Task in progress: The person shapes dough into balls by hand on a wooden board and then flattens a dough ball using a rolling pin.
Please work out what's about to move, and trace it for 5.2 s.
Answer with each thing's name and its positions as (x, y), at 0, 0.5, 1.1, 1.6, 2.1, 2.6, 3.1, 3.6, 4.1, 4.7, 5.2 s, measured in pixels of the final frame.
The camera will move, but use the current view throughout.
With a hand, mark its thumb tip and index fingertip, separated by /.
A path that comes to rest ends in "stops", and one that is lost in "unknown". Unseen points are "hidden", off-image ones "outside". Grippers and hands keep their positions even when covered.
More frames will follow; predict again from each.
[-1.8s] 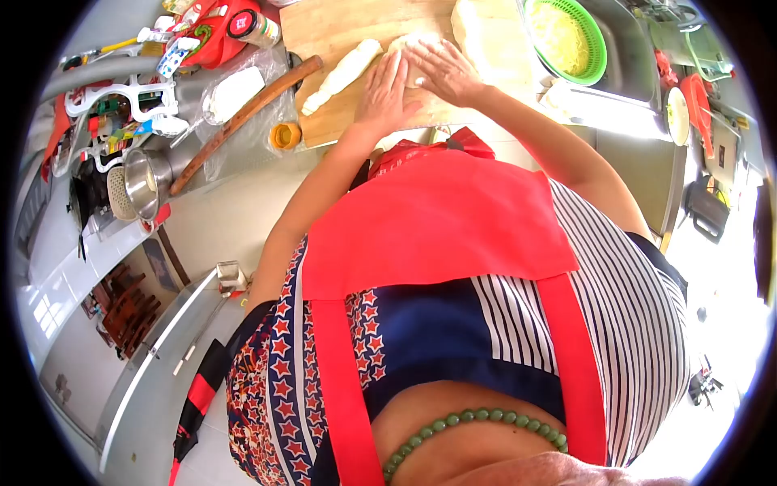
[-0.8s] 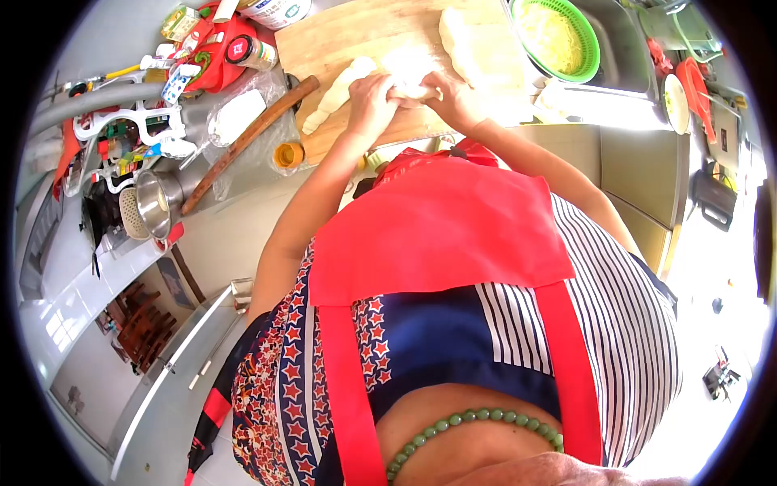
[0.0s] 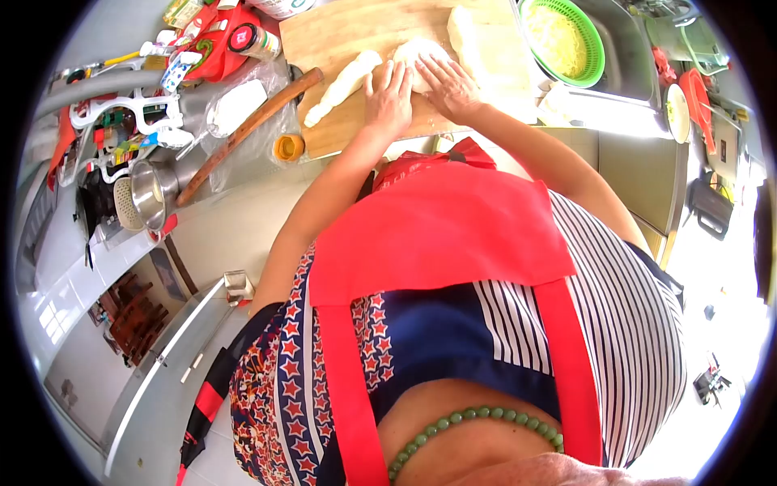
pale dough piece: (420, 63) (413, 63) (409, 60) (421, 60) (419, 60) (422, 65) (418, 52) (314, 28) stops
pale dough piece: (342, 87) (342, 87) (342, 87) (342, 87) (342, 87) (342, 87) (342, 87) (342, 87) (358, 71) (383, 82) (394, 82)
left hand: (407, 93)/(409, 69) (415, 87)/(409, 61) (402, 100)/(392, 68) (404, 97)/(407, 62) (397, 99)/(413, 62) (408, 56)/(406, 30) (414, 59)/(409, 47) (304, 30)/(305, 30) (354, 78)/(344, 58) (392, 90)/(390, 65) (389, 93)/(390, 68)

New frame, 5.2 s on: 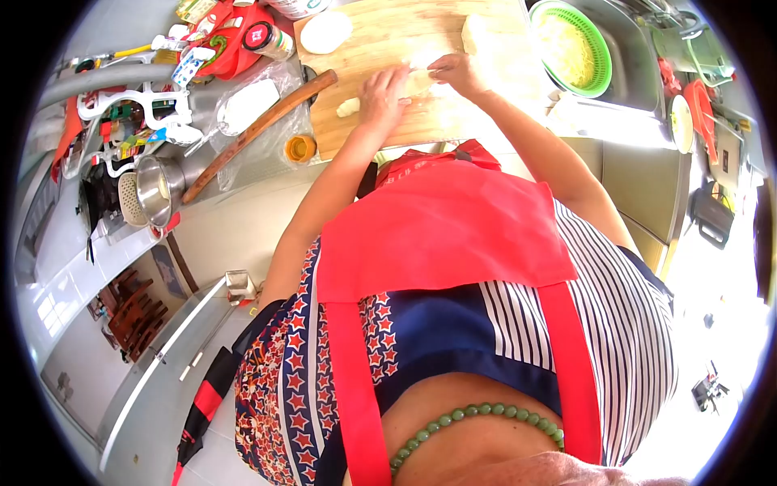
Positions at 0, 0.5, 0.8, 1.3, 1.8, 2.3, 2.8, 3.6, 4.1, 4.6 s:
pale dough piece: (408, 87) (401, 79) (392, 77) (385, 83) (383, 81) (378, 81) (380, 84) stops
left hand: (403, 98)/(406, 73) (394, 80)/(406, 67) (419, 102)/(413, 91) (404, 101)/(397, 96) (399, 95)/(389, 93) (392, 92)/(379, 90) (400, 110)/(385, 94) (400, 108)/(383, 88) (388, 91)/(379, 79) (394, 102)/(385, 79)
right hand: (431, 74)/(429, 69) (437, 84)/(422, 72) (424, 93)/(419, 71) (412, 93)/(414, 83) (412, 103)/(402, 93) (392, 82)/(388, 74) (400, 99)/(391, 89) (397, 92)/(390, 83) (399, 97)/(388, 72) (388, 89)/(390, 79)

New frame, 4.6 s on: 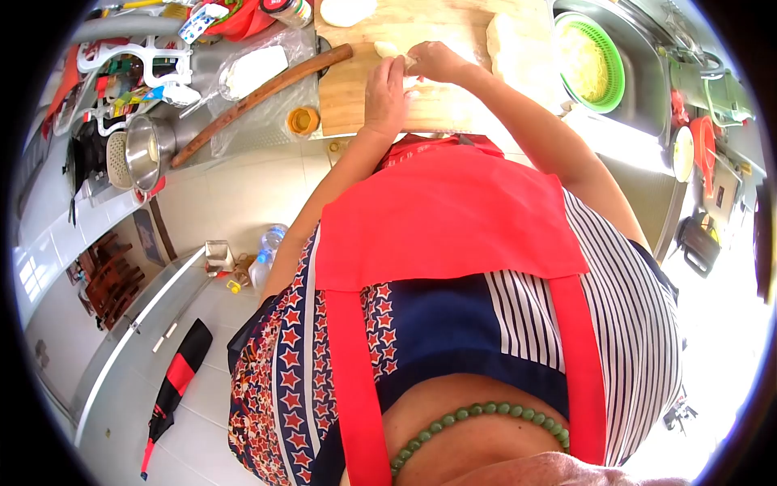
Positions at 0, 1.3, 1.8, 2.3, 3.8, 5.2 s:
pale dough piece: (403, 64) (398, 80) (393, 81) (405, 84) (411, 80) (428, 54)
left hand: (411, 87)/(406, 61) (394, 103)/(400, 93) (388, 108)/(394, 107) (397, 103)/(411, 97) (409, 76)/(405, 62) (419, 57)/(409, 48)
right hand: (407, 72)/(409, 63) (398, 61)/(398, 56) (395, 58)/(389, 47) (395, 63)/(386, 57) (415, 71)/(409, 59) (438, 63)/(448, 44)

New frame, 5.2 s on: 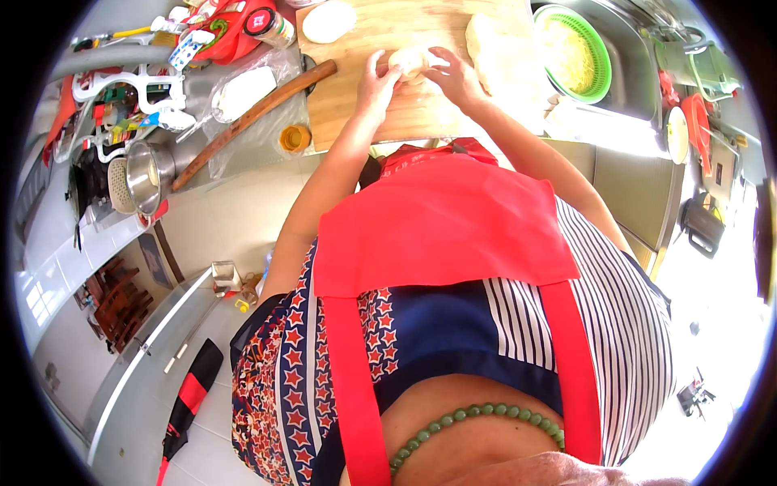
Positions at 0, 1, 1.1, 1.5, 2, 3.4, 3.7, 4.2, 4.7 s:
pale dough piece: (410, 62) (450, 66) (446, 70) (448, 79) (439, 74) (428, 71) (445, 60) (427, 87) (433, 82)
left hand: (402, 66)/(392, 58) (465, 58)/(459, 29) (466, 62)/(457, 33) (465, 65)/(464, 40) (471, 52)/(453, 21) (419, 70)/(405, 60) (441, 60)/(422, 41) (423, 67)/(416, 57) (419, 55)/(411, 38)
right hand: (420, 70)/(429, 50) (437, 76)/(442, 53) (445, 80)/(453, 59) (462, 87)/(466, 67) (481, 81)/(484, 65) (435, 69)/(443, 51) (455, 56)/(461, 39) (442, 108)/(443, 80) (444, 83)/(450, 58)

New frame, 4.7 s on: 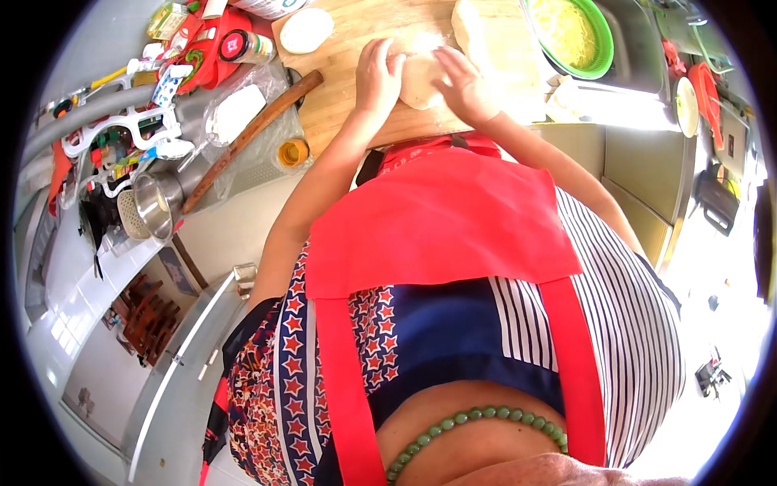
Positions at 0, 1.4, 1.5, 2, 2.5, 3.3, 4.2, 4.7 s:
pale dough piece: (420, 81) (425, 40) (427, 41) (423, 63) (427, 72) (379, 52) (373, 52) (373, 52)
pale dough piece: (469, 36) (469, 36) (469, 36) (469, 36) (469, 36) (471, 30) (450, 76) (459, 71)
left hand: (400, 55)/(389, 39) (408, 62)/(421, 48) (403, 47)/(408, 28) (431, 62)/(418, 32) (445, 77)/(430, 43) (366, 36)/(356, 23) (445, 54)/(440, 37) (453, 72)/(442, 55)
right hand: (432, 80)/(435, 53) (457, 45)/(438, 35) (456, 44)/(441, 27) (417, 80)/(411, 55) (402, 90)/(395, 57) (463, 55)/(476, 36) (449, 42)/(455, 40) (473, 34)/(472, 30)

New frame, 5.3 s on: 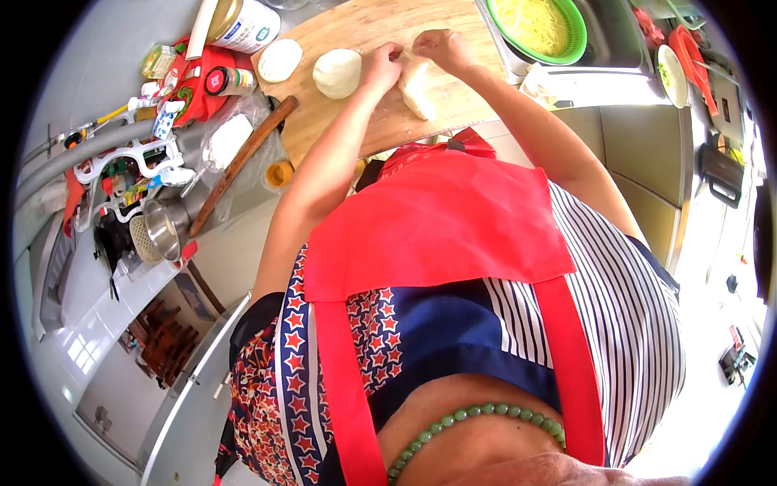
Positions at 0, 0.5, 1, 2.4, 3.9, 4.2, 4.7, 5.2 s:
pale dough piece: (414, 84) (408, 86) (412, 91) (410, 106) (414, 105) (405, 93) (412, 105) (421, 103)
left hand: (405, 56)/(401, 49) (405, 45)/(404, 42) (403, 63)/(403, 54) (409, 96)/(402, 81) (406, 94)/(388, 78) (410, 96)/(385, 84) (411, 102)/(424, 74) (419, 91)/(418, 78)
right hand: (414, 51)/(416, 45) (417, 60)/(410, 53) (418, 63)/(422, 53) (417, 90)/(417, 72) (421, 112)/(422, 98) (413, 90)/(418, 81) (413, 85)/(414, 74) (431, 87)/(430, 79)

